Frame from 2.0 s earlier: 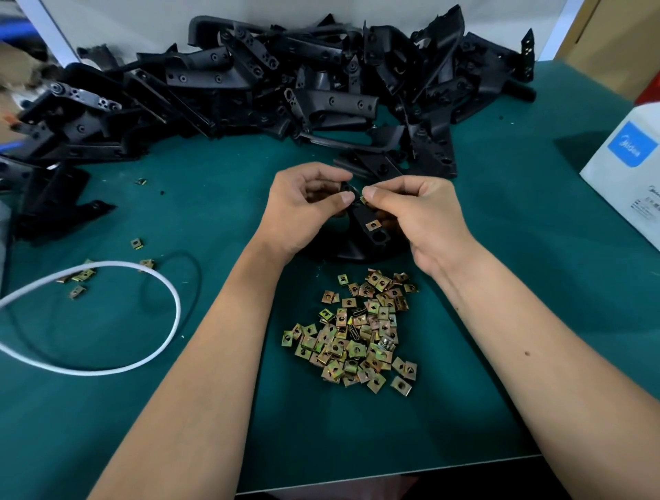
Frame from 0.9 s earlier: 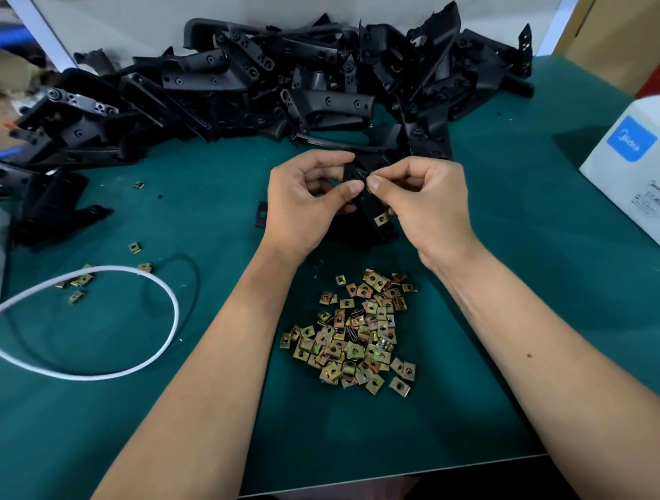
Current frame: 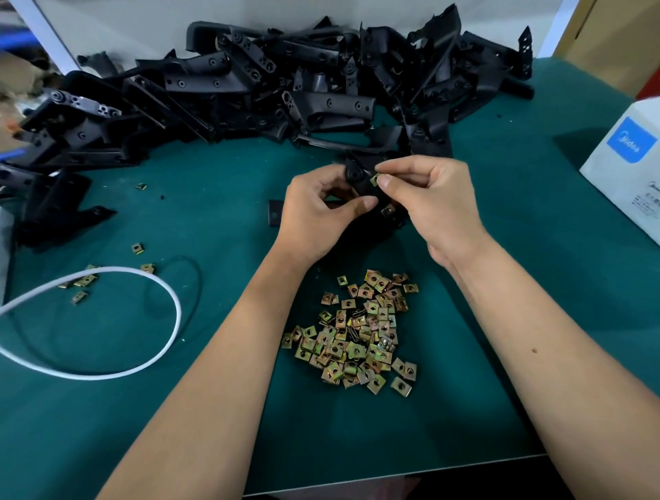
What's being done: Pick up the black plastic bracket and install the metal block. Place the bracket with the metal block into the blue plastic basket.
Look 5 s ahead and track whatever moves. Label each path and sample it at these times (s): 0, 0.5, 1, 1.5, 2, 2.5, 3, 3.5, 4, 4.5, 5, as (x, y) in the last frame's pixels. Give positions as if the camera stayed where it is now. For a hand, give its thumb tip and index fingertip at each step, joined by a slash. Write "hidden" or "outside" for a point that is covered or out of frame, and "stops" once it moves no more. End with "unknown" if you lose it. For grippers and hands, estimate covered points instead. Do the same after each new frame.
black plastic bracket: (365, 214) (365, 219) (360, 220) (360, 214) (356, 214) (368, 198) outside outside hidden hidden hidden
brass metal clip: (374, 179) (376, 181) (367, 184) (357, 174) (348, 177) (359, 167) outside hidden hidden hidden hidden
black plastic bracket: (373, 171) (373, 171) (373, 171) (373, 171) (373, 171) (373, 171) (373, 171) (373, 171) (373, 171) (373, 171) (389, 163)
left hand: (371, 202)/(367, 185) (369, 198)/(369, 160) (370, 193)/(361, 152) (360, 184)/(349, 155) (354, 186)/(356, 174) (367, 178)/(360, 141) outside outside outside (523, 182)/(538, 172) (397, 176)/(381, 161)
right hand: (380, 179)/(377, 170) (382, 178)/(377, 179) (379, 180)/(368, 183) (373, 197)/(365, 168) (363, 203)/(374, 193) (374, 196)/(377, 162) outside outside outside (519, 217)/(515, 210) (408, 190)/(423, 157)

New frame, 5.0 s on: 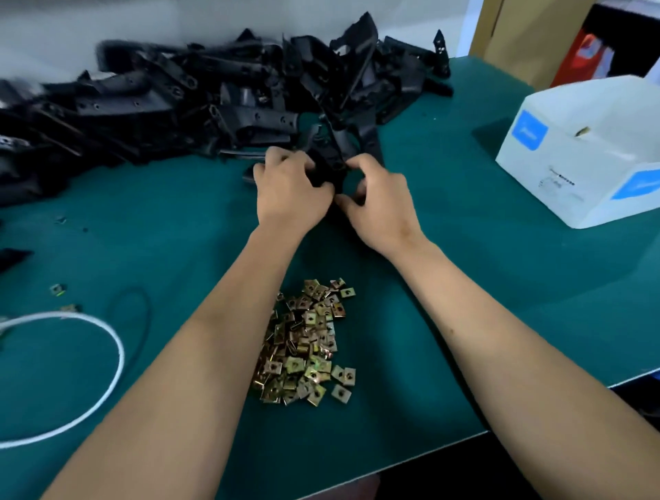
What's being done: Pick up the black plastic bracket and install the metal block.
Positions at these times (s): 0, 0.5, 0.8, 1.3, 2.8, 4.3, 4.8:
black plastic bracket: (322, 170) (222, 184) (190, 164) (232, 205) (273, 224) (271, 230) (224, 212)
brass metal clip: (278, 295) (278, 295) (276, 296) (291, 205) (291, 213) (291, 217) (247, 202)
left hand: (327, 183)/(310, 169) (217, 188)/(195, 178) (207, 203)/(185, 172) (203, 202)/(203, 170) (234, 212)/(236, 201) (240, 206)/(238, 210) (221, 186)/(210, 189)
right hand: (337, 196)/(347, 162) (289, 262)/(298, 258) (273, 301)/(278, 288) (297, 209)/(290, 206) (287, 222)/(292, 208) (279, 224)/(295, 217) (253, 274)/(257, 260)

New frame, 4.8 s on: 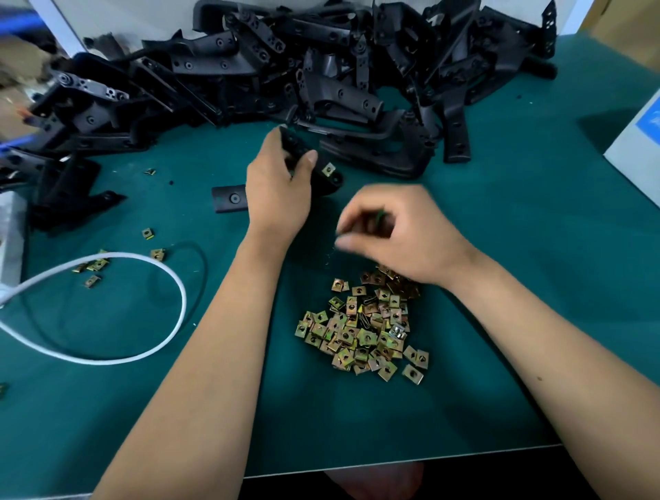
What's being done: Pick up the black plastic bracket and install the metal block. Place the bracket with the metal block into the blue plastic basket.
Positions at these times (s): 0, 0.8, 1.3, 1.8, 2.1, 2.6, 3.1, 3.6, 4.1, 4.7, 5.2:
black plastic bracket: (309, 177) (315, 176) (351, 181) (373, 185) (377, 185) (378, 187) (356, 182) (363, 188) (502, 175) outside outside
brass metal clip: (329, 170) hidden hidden hidden hidden hidden hidden (383, 185) hidden hidden hidden
brass metal clip: (338, 286) (372, 218) (396, 174) (399, 165) (396, 168) (390, 170) (357, 162) (356, 171) (531, 139) hidden hidden
left hand: (307, 152)/(295, 154) (338, 167)/(309, 125) (379, 186)/(344, 124) (400, 194)/(368, 121) (404, 198)/(372, 122) (408, 194)/(374, 120) (378, 179)/(348, 134) (365, 188)/(357, 169) (536, 170)/(534, 139) outside outside
right hand: (335, 242)/(339, 229) (369, 206)/(374, 211) (401, 171)/(399, 163) (408, 162)/(406, 160) (403, 164)/(405, 161) (400, 164)/(401, 152) (374, 200)/(380, 181) (374, 202)/(385, 186) (529, 172)/(552, 177) outside outside

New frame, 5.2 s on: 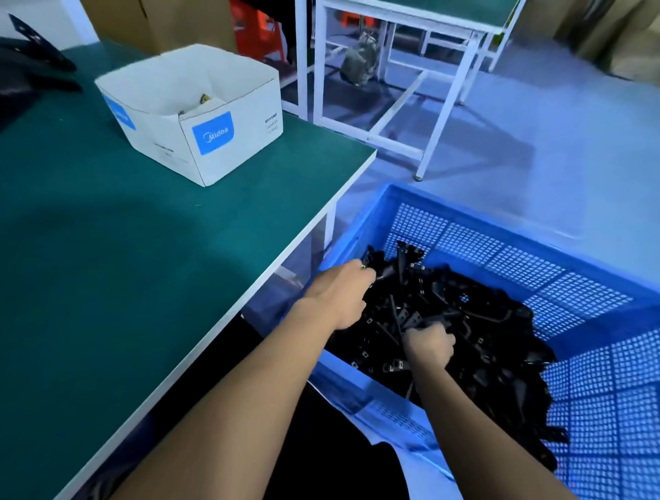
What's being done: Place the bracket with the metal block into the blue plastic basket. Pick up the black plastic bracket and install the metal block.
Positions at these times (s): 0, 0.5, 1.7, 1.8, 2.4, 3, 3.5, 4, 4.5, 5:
left hand: (362, 296)/(366, 280) (230, 177)/(235, 156) outside outside outside outside outside outside outside outside
right hand: (416, 333)/(425, 334) (286, 178)/(282, 165) outside outside outside outside outside outside outside outside

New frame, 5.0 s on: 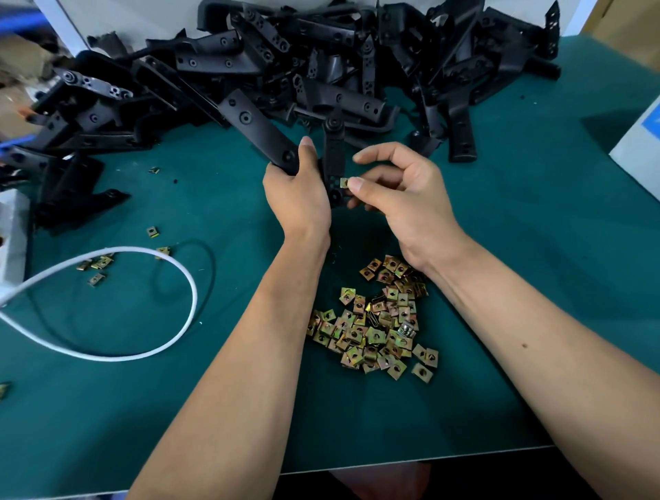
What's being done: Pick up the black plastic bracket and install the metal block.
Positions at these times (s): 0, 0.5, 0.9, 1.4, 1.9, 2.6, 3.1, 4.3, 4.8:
black plastic bracket: (294, 155) (290, 155) (294, 155) (288, 156) (272, 151) (303, 156) (305, 156) (325, 160) (361, 177)
brass metal clip: (344, 183) (338, 187) (341, 187) (335, 187) (318, 182) (335, 194) (338, 193) (355, 204) hidden
brass metal clip: (367, 273) (367, 273) (367, 273) (367, 273) (364, 274) (365, 167) (361, 168) (368, 170) hidden
left hand: (304, 141)/(309, 166) (294, 139)/(302, 161) (301, 142)/(308, 166) (292, 143)/(301, 163) (285, 138)/(286, 161) (336, 139)/(325, 155) (340, 138)/(331, 157) (352, 152)/(340, 168) (400, 191)/(372, 171)
right hand: (350, 184)/(356, 165) (346, 186)/(352, 162) (344, 189)/(342, 191) (341, 191)/(337, 198) (360, 278)/(357, 267) (373, 175)/(364, 164) (369, 178)/(370, 170) (369, 174)/(386, 159) (405, 157)/(412, 152)

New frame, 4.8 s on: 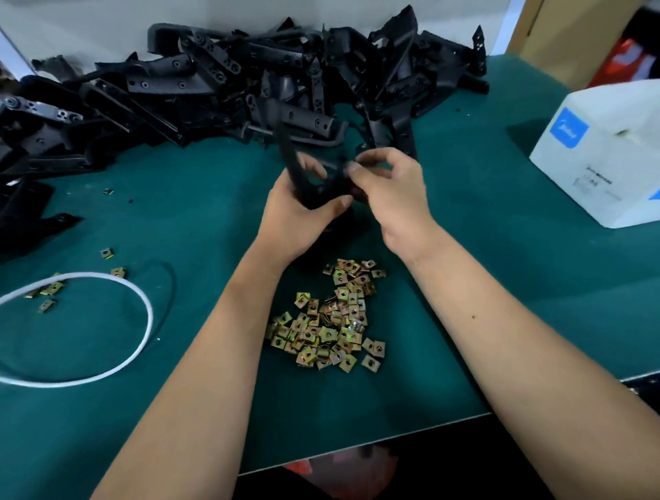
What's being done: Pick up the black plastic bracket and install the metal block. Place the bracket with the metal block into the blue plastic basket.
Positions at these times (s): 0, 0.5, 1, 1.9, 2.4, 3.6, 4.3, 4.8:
black plastic bracket: (312, 189) (534, 180) outside hidden hidden hidden hidden hidden
black plastic bracket: (356, 161) (356, 161) hidden hidden hidden (286, 187) (240, 171) (261, 174)
brass metal clip: hidden hidden hidden hidden hidden hidden (294, 257) (312, 191)
left hand: (348, 200)/(322, 183) (557, 217)/(561, 181) outside outside (406, 168)/(411, 162) (290, 178)/(284, 173) (271, 165)/(246, 161) (293, 172)/(274, 165)
right hand: (351, 168)/(357, 164) (558, 171)/(581, 166) outside outside (407, 201)/(420, 157) (311, 192)/(307, 175) (301, 253)/(304, 249) (314, 193)/(322, 196)

